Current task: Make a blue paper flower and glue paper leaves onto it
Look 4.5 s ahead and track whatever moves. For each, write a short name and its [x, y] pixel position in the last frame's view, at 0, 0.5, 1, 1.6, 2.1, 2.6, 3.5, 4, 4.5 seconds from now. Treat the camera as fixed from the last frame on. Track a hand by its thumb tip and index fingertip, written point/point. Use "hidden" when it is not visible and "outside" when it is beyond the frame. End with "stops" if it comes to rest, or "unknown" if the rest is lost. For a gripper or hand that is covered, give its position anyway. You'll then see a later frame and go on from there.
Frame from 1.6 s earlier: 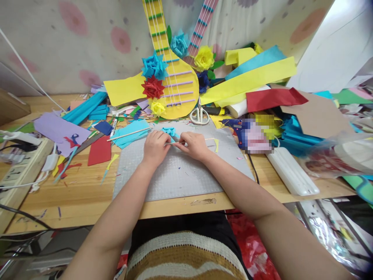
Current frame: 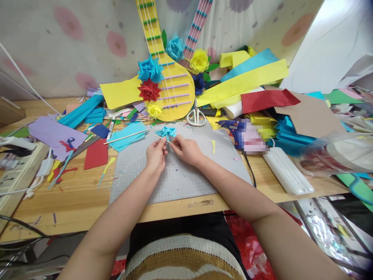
small blue paper flower: [167, 132] [168, 132] [165, 134] [168, 133] [173, 132] [175, 131] stops
thin wooden stick: [177, 145] [176, 147] [175, 147] [178, 147] [184, 148] [186, 155] [188, 156] [188, 156] [186, 154]
right hand: [171, 145]/[172, 145] [170, 146]/[172, 147] [169, 145]/[171, 147] [172, 146]/[174, 146] [175, 144]/[178, 129] [176, 143]/[178, 133] [177, 143]/[179, 131] [179, 144]/[181, 131] [178, 142]/[181, 133]

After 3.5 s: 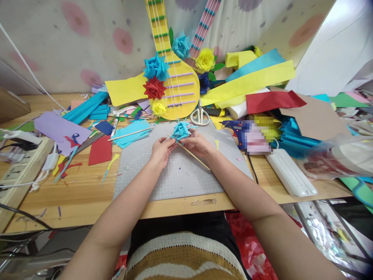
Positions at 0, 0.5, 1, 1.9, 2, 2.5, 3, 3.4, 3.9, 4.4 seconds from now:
small blue paper flower: [181, 131] [182, 130] [181, 131] [174, 134] [174, 134] [172, 134] stops
thin wooden stick: [192, 155] [192, 155] [190, 152] [183, 149] [183, 149] [183, 146] stops
left hand: [174, 140]/[166, 138] [175, 139]/[167, 136] [175, 139]/[167, 136] [169, 138]/[163, 137] [169, 139]/[162, 137] [168, 138]/[155, 139] [168, 139]/[163, 139] [167, 139]/[156, 139] [169, 140]/[160, 139] [168, 141]/[156, 139]
right hand: [182, 141]/[184, 129] [183, 143]/[186, 130] [182, 141]/[185, 132] [178, 145]/[180, 148] stops

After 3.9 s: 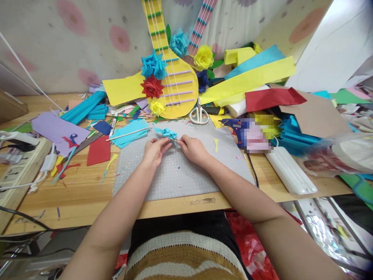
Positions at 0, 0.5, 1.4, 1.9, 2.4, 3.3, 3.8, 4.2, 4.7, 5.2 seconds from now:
small blue paper flower: [168, 134] [169, 134] [164, 132] [155, 130] [170, 133] [176, 134] [177, 134] [175, 133] [175, 128] [182, 132]
thin wooden stick: [182, 144] [182, 144] [181, 145] [187, 142] [186, 134] [188, 135] [187, 135] [186, 136] [197, 125] [199, 131]
left hand: [167, 139]/[159, 138] [166, 140]/[154, 138] [162, 137]/[152, 135] [161, 137]/[142, 128] [174, 144]/[155, 122] [178, 142]/[181, 143] [176, 140]/[177, 140] [172, 139]/[169, 137] [174, 137]/[169, 133] [176, 144]/[172, 139]
right hand: [177, 142]/[179, 145] [176, 143]/[178, 146] [178, 146]/[180, 146] [185, 143]/[186, 142] [182, 142]/[183, 133] [184, 140]/[182, 136] [184, 141]/[182, 137] [184, 141]/[182, 137] [189, 133]/[192, 124] [187, 138]/[186, 125]

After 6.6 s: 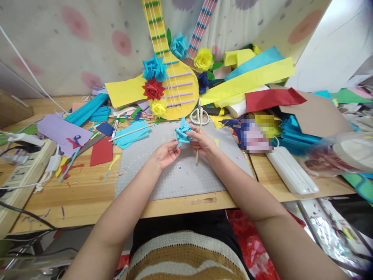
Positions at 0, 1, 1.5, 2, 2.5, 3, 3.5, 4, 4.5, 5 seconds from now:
small blue paper flower: [182, 132] [184, 131] [184, 132] [183, 132] [183, 134] [174, 129] [174, 131] stops
thin wooden stick: [199, 135] [199, 137] [200, 135] [201, 135] [200, 134] [181, 140] [182, 142] [181, 144] [181, 142] [179, 141]
left hand: [178, 144]/[177, 140] [179, 140]/[180, 139] [178, 142]/[175, 139] [179, 144]/[171, 140] [179, 144]/[170, 138] [171, 139]/[162, 135] [172, 141]/[164, 134] [172, 141]/[161, 139] [170, 139]/[157, 140] [175, 139]/[161, 141]
right hand: [185, 133]/[189, 128] [188, 131]/[191, 127] [186, 131]/[191, 128] [186, 132]/[193, 128] [185, 132]/[191, 129] [180, 140]/[181, 143] [180, 143]/[181, 142] [180, 143]/[180, 149] [180, 141]/[180, 140] [180, 141]/[179, 134]

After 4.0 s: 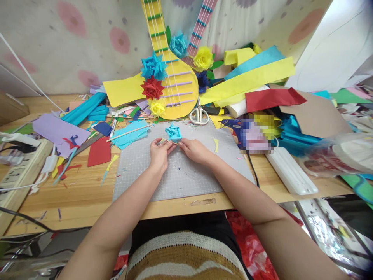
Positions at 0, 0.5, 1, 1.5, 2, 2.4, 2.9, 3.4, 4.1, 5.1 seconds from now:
left hand: [171, 141]/[160, 139] [169, 139]/[156, 140] [174, 140]/[160, 142] [175, 139]/[161, 141] [164, 136]/[157, 141] [166, 140]/[160, 140] [166, 139]/[159, 141] [168, 138]/[163, 137] [166, 139]/[153, 139] [166, 138]/[154, 138]
right hand: [179, 144]/[180, 149] [179, 141]/[180, 140] [179, 141]/[178, 135] [179, 138]/[180, 138] [179, 143]/[181, 144] stops

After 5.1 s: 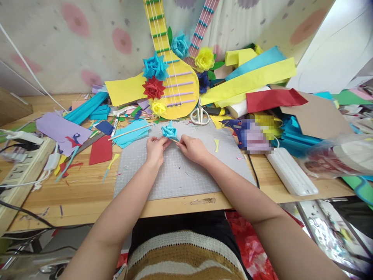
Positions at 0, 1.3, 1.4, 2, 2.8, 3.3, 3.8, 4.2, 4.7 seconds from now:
thin wooden stick: [181, 144] [189, 127] [188, 131] [187, 134] [184, 139] [183, 141] stops
left hand: [167, 138]/[155, 137] [161, 135]/[157, 133] [166, 138]/[160, 131] [167, 146]/[162, 142] [170, 140]/[164, 137] [171, 138]/[165, 138] [172, 140]/[164, 138] [172, 140]/[165, 139] [174, 143]/[172, 138]
right hand: [178, 144]/[180, 145] [184, 138]/[191, 138] [183, 139]/[188, 139] [189, 132]/[189, 138] [181, 138]/[182, 142] [177, 139]/[179, 144] [175, 143]/[174, 140] [174, 142]/[174, 139] [176, 143]/[175, 142]

